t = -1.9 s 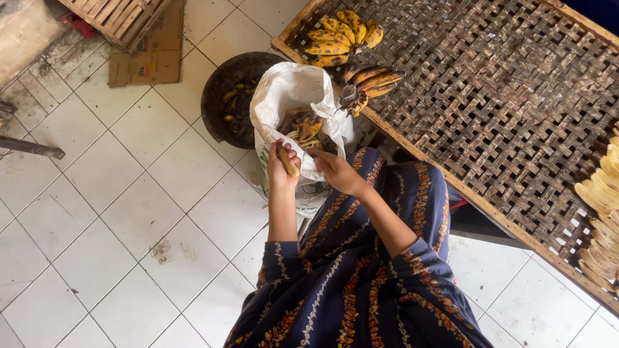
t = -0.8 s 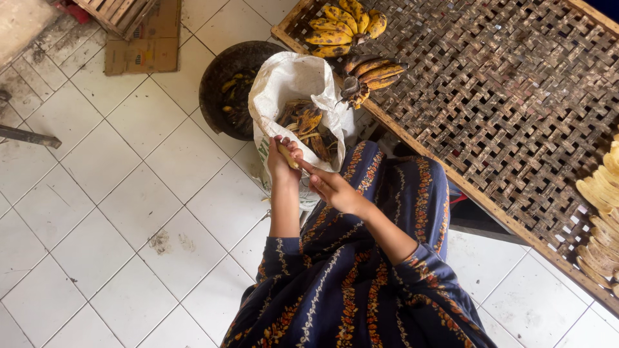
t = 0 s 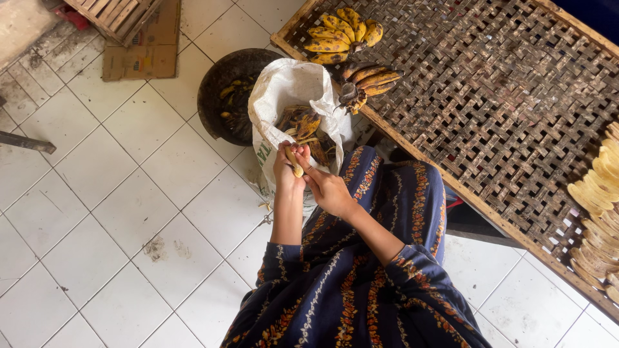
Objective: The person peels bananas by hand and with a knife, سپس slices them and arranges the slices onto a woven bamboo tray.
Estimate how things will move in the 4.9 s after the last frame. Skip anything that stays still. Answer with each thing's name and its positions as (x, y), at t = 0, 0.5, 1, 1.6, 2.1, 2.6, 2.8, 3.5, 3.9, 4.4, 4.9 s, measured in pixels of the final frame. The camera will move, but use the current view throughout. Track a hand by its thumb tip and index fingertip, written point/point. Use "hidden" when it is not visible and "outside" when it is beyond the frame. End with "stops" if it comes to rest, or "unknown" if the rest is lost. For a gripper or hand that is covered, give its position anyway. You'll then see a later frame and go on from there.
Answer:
knife with teal handle: (307, 176) (314, 169) (340, 166) (465, 205) (546, 231) (485, 219) (472, 211) (533, 237) (528, 243) (493, 234) (411, 151)
bunch of dark overripe bananas: (367, 84) (367, 84) (367, 84) (367, 84) (367, 84) (367, 84) (367, 84) (373, 87) (376, 84) (390, 100) (401, 122)
small peeled banana: (294, 162) (301, 163) (308, 163) (317, 168) (307, 157) (419, 146) (496, 178) (560, 220) (569, 211) stops
left hand: (280, 145)/(288, 145) (287, 146)/(297, 146) (294, 146)/(306, 141) (321, 153)/(329, 142) (312, 162)/(310, 151) (415, 150)/(414, 141) (484, 175)/(488, 169) (377, 115)/(374, 87) (386, 107)/(382, 81) (384, 93)/(378, 85) (368, 89)/(390, 98)
right hand: (306, 179)/(299, 154) (311, 171)/(302, 150) (319, 159)/(310, 144) (363, 137)/(364, 131) (587, 203)/(581, 205) (497, 182)/(482, 178) (491, 181)/(485, 183) (573, 225)/(576, 229) (537, 232)/(539, 233) (515, 208)/(509, 202) (414, 106)/(412, 104)

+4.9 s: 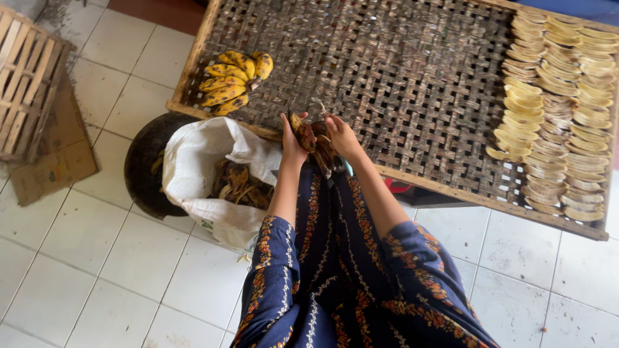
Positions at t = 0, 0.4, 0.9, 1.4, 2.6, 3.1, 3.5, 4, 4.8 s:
knife with teal handle: (342, 159) (345, 143) (349, 122) (353, 100) (257, 184) (297, 177) hidden hidden (251, 242)
bunch of dark overripe bananas: (317, 141) (315, 141) (322, 144) (334, 114) (329, 132) stops
small pale banana: hidden (295, 132) (302, 157) (232, 192) (245, 203) (197, 217) (230, 210) (235, 227) (234, 232)
left hand: (281, 117)/(305, 117) (302, 121)/(299, 120) (309, 135)/(293, 125) (241, 189)/(228, 180) (263, 194)/(251, 186) (192, 217)/(192, 200) (217, 207)/(229, 196) (221, 202)/(221, 194) (209, 219)/(219, 216)
right hand: (326, 119)/(325, 116) (318, 137)/(334, 118) (319, 140)/(339, 115) (337, 113)/(360, 102) (260, 187)/(259, 176) (271, 147)/(272, 155) (240, 207)/(247, 198) (263, 170)/(268, 165) (255, 244)/(239, 229)

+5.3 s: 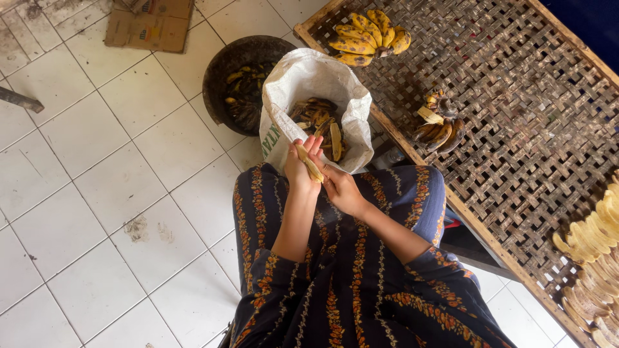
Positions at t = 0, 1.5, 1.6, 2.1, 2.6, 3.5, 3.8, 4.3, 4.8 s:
knife with teal handle: (323, 176) hidden hidden hidden (442, 131) (432, 139) (438, 132) (465, 126) (419, 125)
bunch of dark overripe bananas: (438, 124) (438, 124) (438, 124) (441, 124) (418, 120) (432, 123) (432, 122) (465, 102) (452, 105)
small pale banana: (309, 163) (406, 97) (410, 96) (415, 92) stops
left hand: (289, 144)/(301, 144) (314, 143)/(317, 137) (313, 144)/(317, 138) (316, 147)/(320, 144) (320, 150)/(322, 145) (322, 155)/(323, 150) (322, 156)/(324, 152) (421, 148)/(418, 122) (376, 126)/(378, 115)
right hand: (320, 177)/(311, 155) (385, 108)/(393, 96) (405, 94)/(409, 86) (430, 122)/(450, 113) (420, 117)/(437, 103) (400, 136)/(416, 116) (417, 125)/(422, 119) (465, 111)/(459, 111) (396, 121)/(411, 111)

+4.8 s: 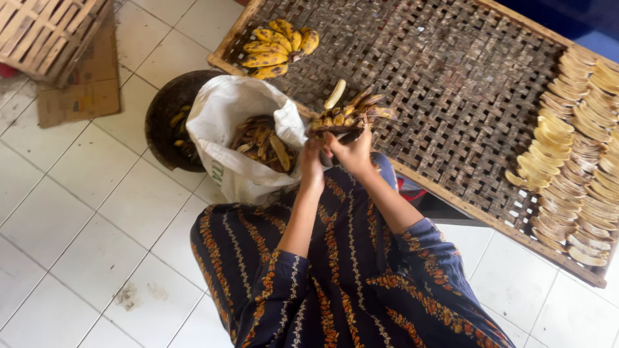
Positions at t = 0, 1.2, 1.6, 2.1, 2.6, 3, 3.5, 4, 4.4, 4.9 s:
knife with teal handle: (350, 130) (294, 160) (302, 168) (300, 164) (303, 169) (309, 168) (269, 210) (267, 213) (271, 201) (281, 193)
small brownish banana: (320, 153) (270, 172) (269, 162) (263, 168) (257, 182) (245, 189) (238, 193) (254, 192) (265, 197) (257, 194)
left hand: (316, 139)/(318, 127) (255, 168)/(263, 158) (275, 171)/(268, 160) (264, 178)/(259, 160) (266, 181)/(268, 168) (232, 176)/(235, 166) (215, 183)/(221, 179) (241, 185)/(246, 187) (246, 179)/(253, 181) (242, 185)/(249, 183)
right hand: (327, 132)/(339, 118) (282, 161)/(282, 168) (285, 159)/(287, 163) (286, 162)/(285, 171) (286, 168)/(283, 176) (291, 149)/(292, 158) (268, 212)/(252, 193) (269, 219)/(252, 190) (272, 206)/(258, 192) (285, 193)/(273, 173)

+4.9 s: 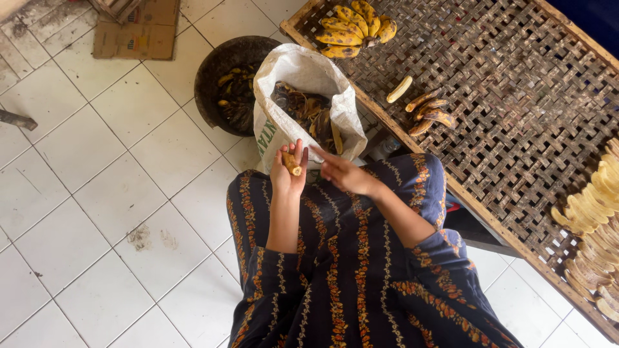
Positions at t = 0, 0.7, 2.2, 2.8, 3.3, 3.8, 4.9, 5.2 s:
knife with teal handle: (319, 165) hidden (440, 136) hidden hidden (356, 160) (344, 171) (321, 158)
small brownish banana: (291, 163) (300, 165) (384, 101) stops
small ripe banana: (440, 118) (440, 118) hidden (435, 124) (463, 121) (346, 149) (313, 148) (269, 143)
left hand: (276, 152)/(285, 151) (284, 148)/(293, 152) (363, 108)/(362, 101) (326, 140)/(329, 131) (300, 157)/(301, 155) (334, 152)/(335, 149) (309, 149)/(302, 141) (246, 145)/(249, 128)
right hand: (324, 166)/(315, 145) (312, 173)/(300, 149) (429, 111)/(433, 104) (426, 138)/(448, 120) (442, 126)/(470, 121) (343, 146)/(337, 127) (333, 130)/(324, 138) (335, 128)/(341, 117)

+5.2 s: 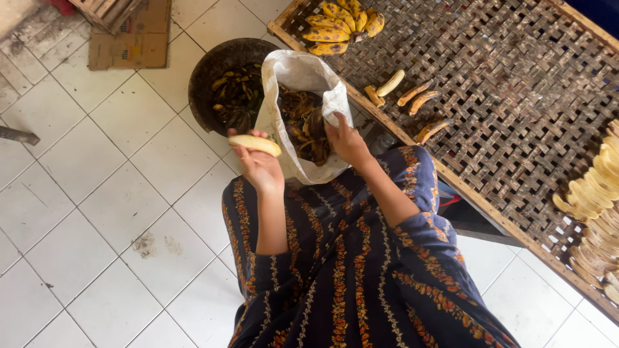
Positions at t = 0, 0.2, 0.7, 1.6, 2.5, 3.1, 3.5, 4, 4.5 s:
knife with teal handle: (313, 154) (298, 147) (323, 135) (329, 137) (292, 180) (303, 169) (347, 165) hidden hidden
small ripe banana: (255, 144) (283, 151) (303, 149) (298, 161) (273, 164) (290, 167) (300, 165) (320, 145) (387, 91)
left hand: (237, 147)/(240, 130) (266, 144)/(278, 135) (307, 144)/(301, 129) (297, 154)/(297, 132) (253, 155)/(261, 152) (272, 152)/(282, 152) (285, 147)/(294, 138) (289, 149)/(297, 148) (290, 144)/(297, 146)
right hand: (325, 124)/(331, 112) (302, 153)/(307, 142) (314, 141)/(313, 146) (320, 137)/(322, 136) (296, 184)/(284, 164) (301, 174)/(289, 151) (306, 151)/(302, 129) (327, 143)/(322, 141) (381, 100)/(387, 84)

